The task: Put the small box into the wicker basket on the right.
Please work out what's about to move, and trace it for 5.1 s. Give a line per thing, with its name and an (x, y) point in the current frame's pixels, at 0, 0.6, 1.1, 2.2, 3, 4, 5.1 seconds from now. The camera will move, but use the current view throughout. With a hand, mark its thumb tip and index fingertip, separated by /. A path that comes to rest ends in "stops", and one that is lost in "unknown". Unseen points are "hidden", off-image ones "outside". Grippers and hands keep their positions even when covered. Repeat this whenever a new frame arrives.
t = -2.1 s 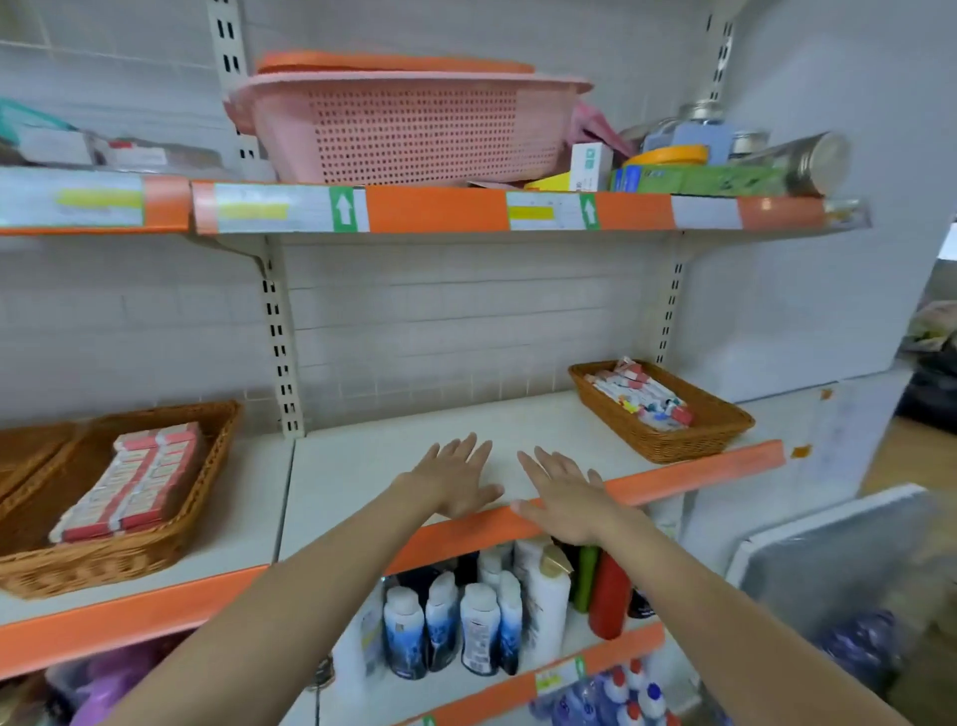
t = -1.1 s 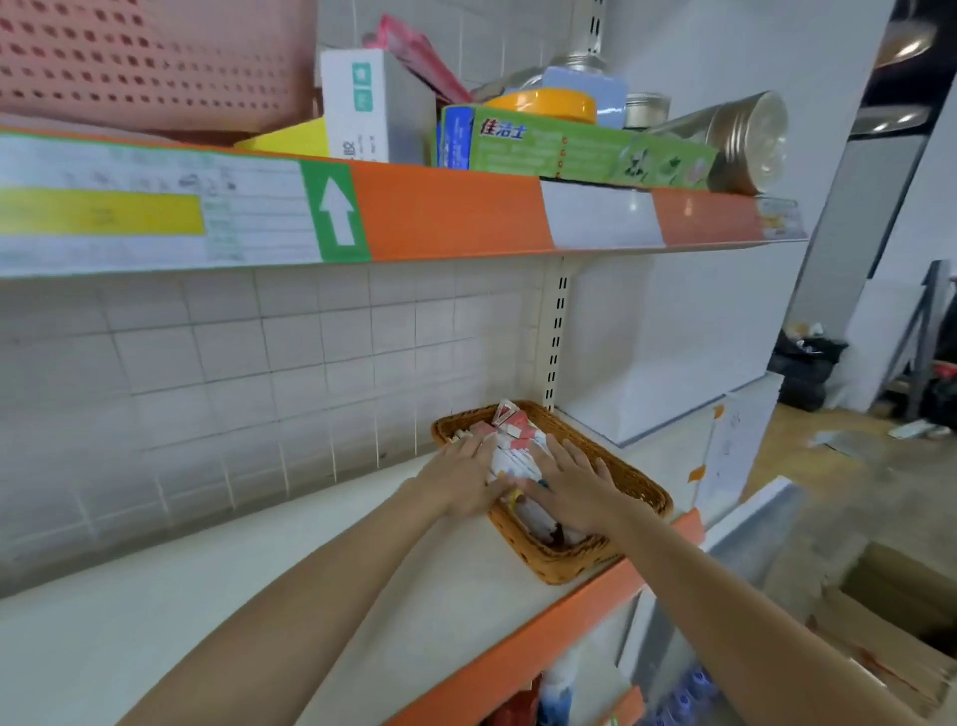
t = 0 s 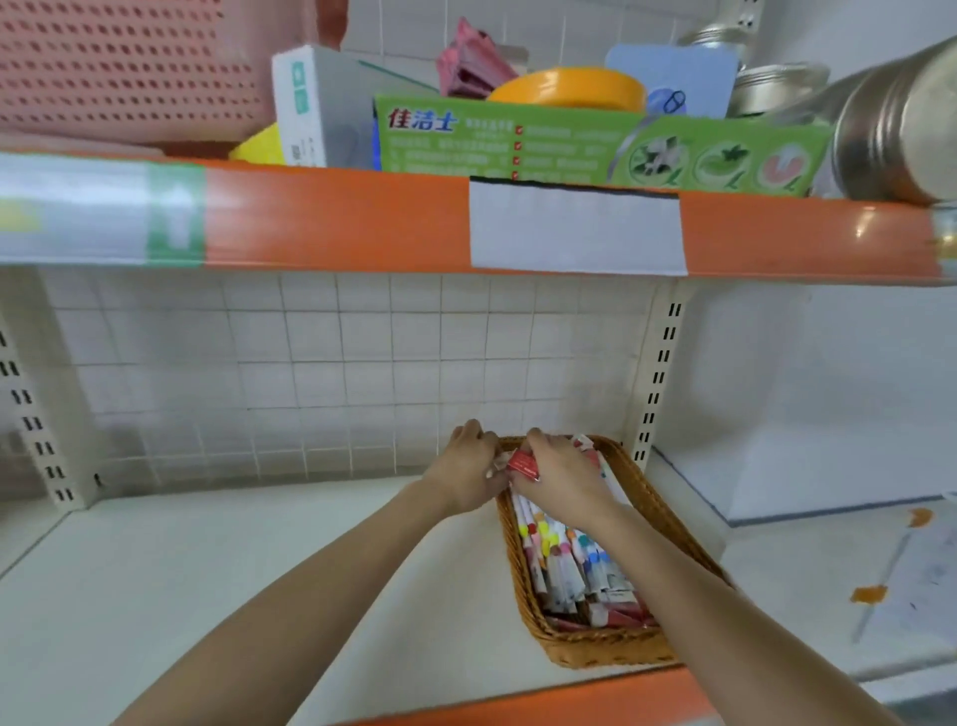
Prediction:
small red and white box: (498, 466) (149, 587) outside outside outside hidden hidden
small red and white box: (523, 466) (186, 579) outside outside outside outside hidden
left hand: (506, 468)/(495, 450) (151, 598)/(154, 558) outside outside outside outside outside/(9, 699)
right hand: (511, 465)/(524, 446) (162, 585)/(194, 555) outside outside outside outside outside

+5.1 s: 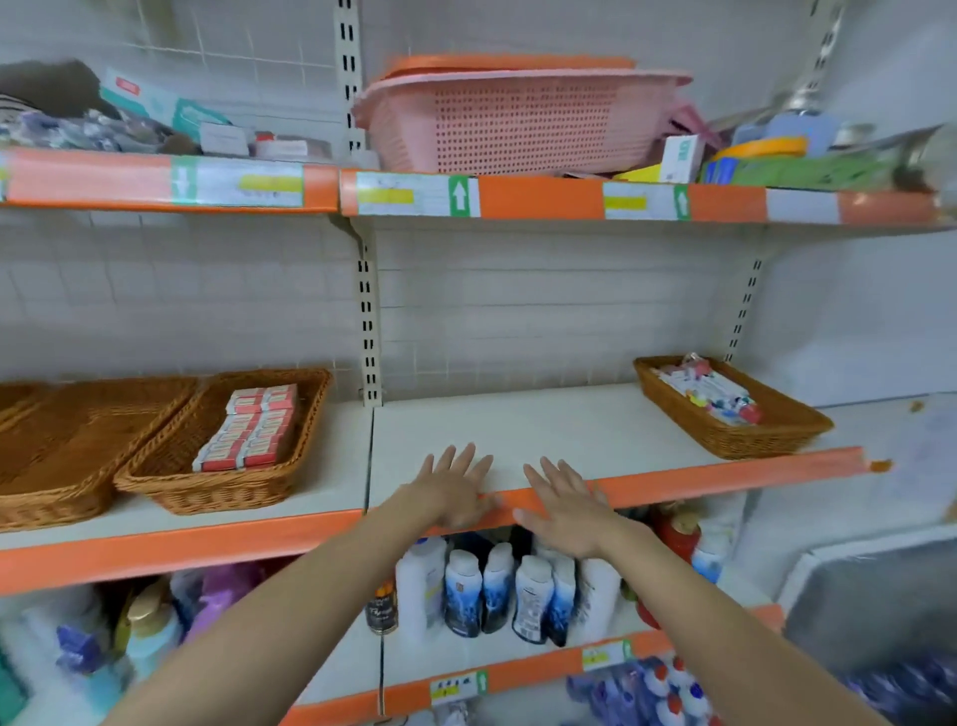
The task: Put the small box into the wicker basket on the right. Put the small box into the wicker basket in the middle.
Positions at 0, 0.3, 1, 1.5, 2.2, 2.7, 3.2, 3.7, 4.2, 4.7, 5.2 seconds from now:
small red and white box: hidden hidden hidden hidden hidden (679, 363) (559, 393) (408, 432) (278, 411) (244, 406) (244, 416)
small red and white box: hidden hidden hidden hidden (705, 375) (695, 369) (585, 398) (445, 439) (337, 402) (287, 404) (274, 414)
left hand: (501, 495)/(489, 450) (607, 472)/(596, 432) (711, 401)/(698, 377) (699, 373)/(680, 363) (694, 371)/(681, 371) (682, 367)/(672, 352) (562, 398)/(556, 379) (411, 438)/(405, 416) (294, 409)/(277, 392) (257, 403)/(248, 393) (238, 403)/(240, 411)
right hand: (514, 508)/(526, 460) (613, 483)/(626, 443) (726, 404)/(736, 385) (709, 381)/(710, 358) (702, 374)/(700, 364) (691, 372)/(692, 358) (580, 400)/(579, 389) (435, 443)/(437, 427) (333, 409)/(329, 395) (275, 406)/(281, 386) (267, 415)/(275, 397)

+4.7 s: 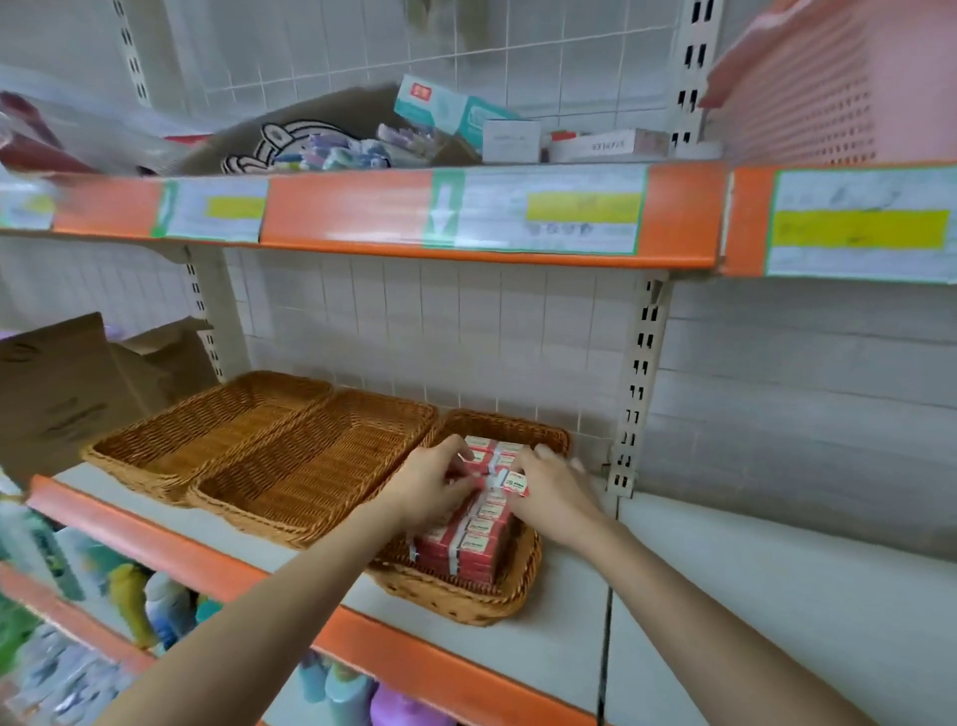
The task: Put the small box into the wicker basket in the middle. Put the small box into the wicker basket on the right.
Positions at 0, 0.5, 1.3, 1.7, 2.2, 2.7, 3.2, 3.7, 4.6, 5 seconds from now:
small red and white box: (511, 482) (495, 490) (509, 483) (497, 474) (492, 481) (490, 475) hidden hidden hidden hidden
left hand: (479, 472)/(473, 454) (460, 463)/(462, 469) (465, 486)/(476, 458) (468, 465)/(478, 438) (462, 461)/(474, 456) (484, 511)/(486, 473) (649, 705)/(630, 593) outside outside outside
right hand: (498, 483)/(509, 453) (487, 491)/(500, 464) (503, 489)/(516, 464) (496, 475)/(506, 453) (495, 475)/(503, 460) (504, 525)/(536, 482) outside/(715, 663) outside outside outside

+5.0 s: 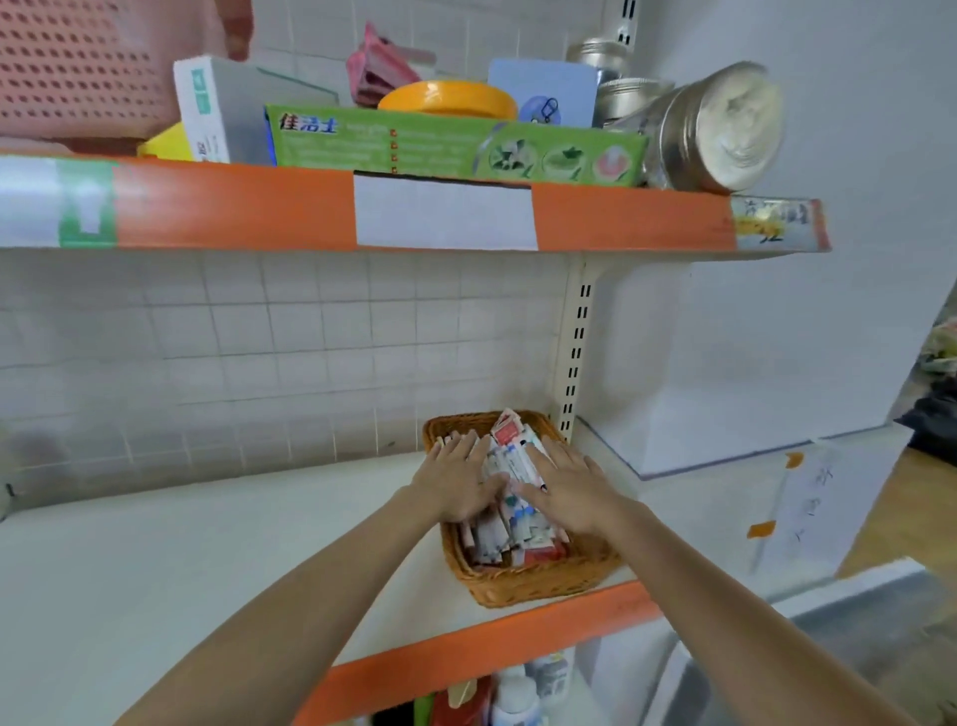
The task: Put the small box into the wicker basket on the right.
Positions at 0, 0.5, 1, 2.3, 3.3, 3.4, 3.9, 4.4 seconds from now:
small red and white box: hidden hidden (509, 419) outside outside outside outside outside
small red and white box: (507, 428) (505, 433) (541, 429) (8, 647) outside outside outside outside
left hand: (506, 470)/(487, 428) (485, 426)/(482, 420) (511, 407)/(501, 406) outside outside outside outside outside
right hand: (513, 480)/(528, 436) (507, 434)/(506, 414) (538, 428)/(547, 424) (20, 635)/(29, 629) outside outside outside outside

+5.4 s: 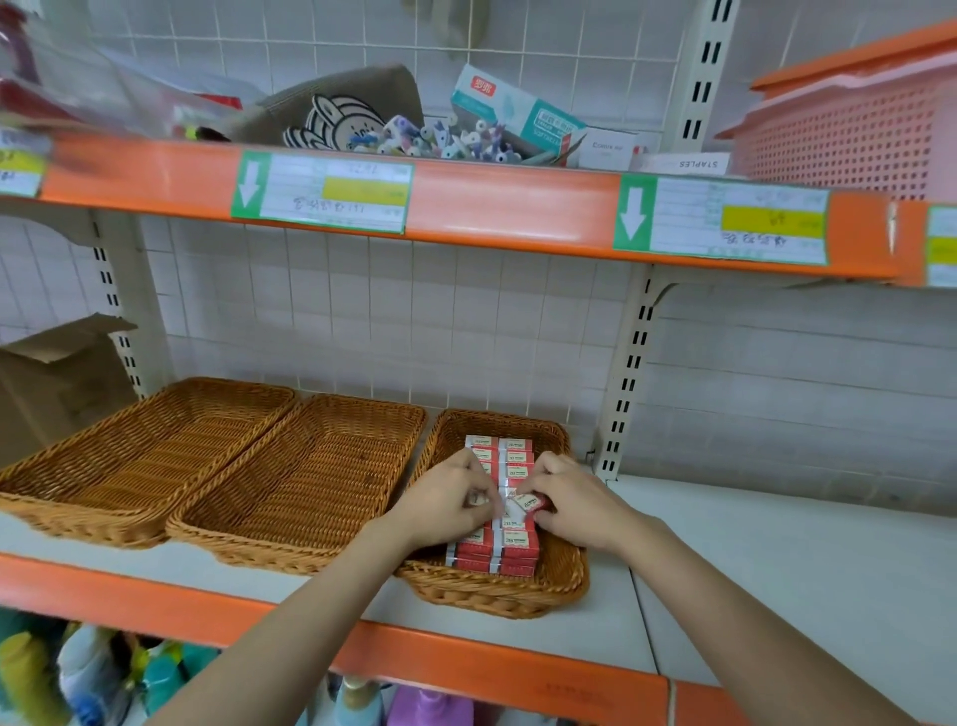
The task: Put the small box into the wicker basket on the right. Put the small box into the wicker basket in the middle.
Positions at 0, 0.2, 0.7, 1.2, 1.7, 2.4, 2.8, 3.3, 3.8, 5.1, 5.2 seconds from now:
small red and white box: (525, 503) (527, 504) (515, 486) (512, 491) (511, 498) hidden hidden hidden hidden hidden hidden
left hand: (500, 503)/(505, 499) (472, 495)/(500, 495) (489, 483)/(488, 456) (484, 472)/(483, 468) (493, 496)/(480, 483) outside/(658, 603) (895, 718)/(835, 608) outside outside outside outside
right hand: (523, 507)/(508, 474) (527, 506)/(519, 480) (518, 485)/(517, 462) (514, 479)/(514, 468) (510, 524)/(520, 482) outside/(705, 639) outside/(907, 654) outside outside outside outside

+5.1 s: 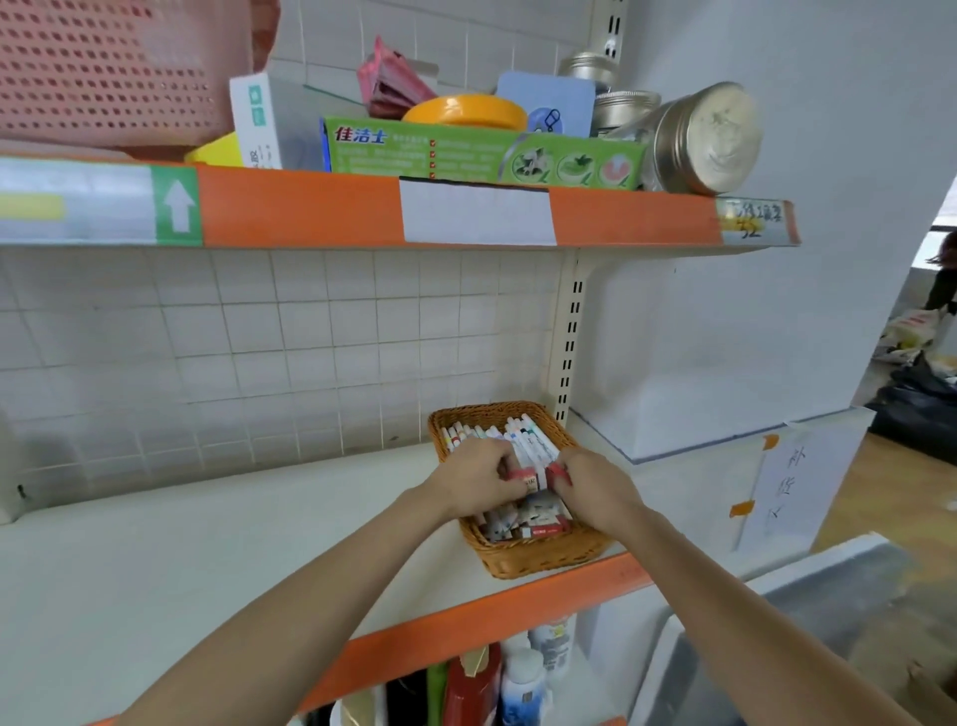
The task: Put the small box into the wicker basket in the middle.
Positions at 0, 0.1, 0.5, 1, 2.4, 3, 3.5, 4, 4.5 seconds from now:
small red and white box: (522, 479) (506, 480) (364, 525) outside outside outside outside outside outside
small red and white box: (556, 475) (550, 470) (414, 519) outside outside outside outside outside outside
left hand: (525, 482)/(513, 478) (511, 480)/(497, 475) (382, 510)/(350, 532) outside outside outside outside outside outside
right hand: (554, 467)/(556, 466) (550, 461)/(553, 460) (409, 511)/(410, 502) outside outside outside outside outside outside

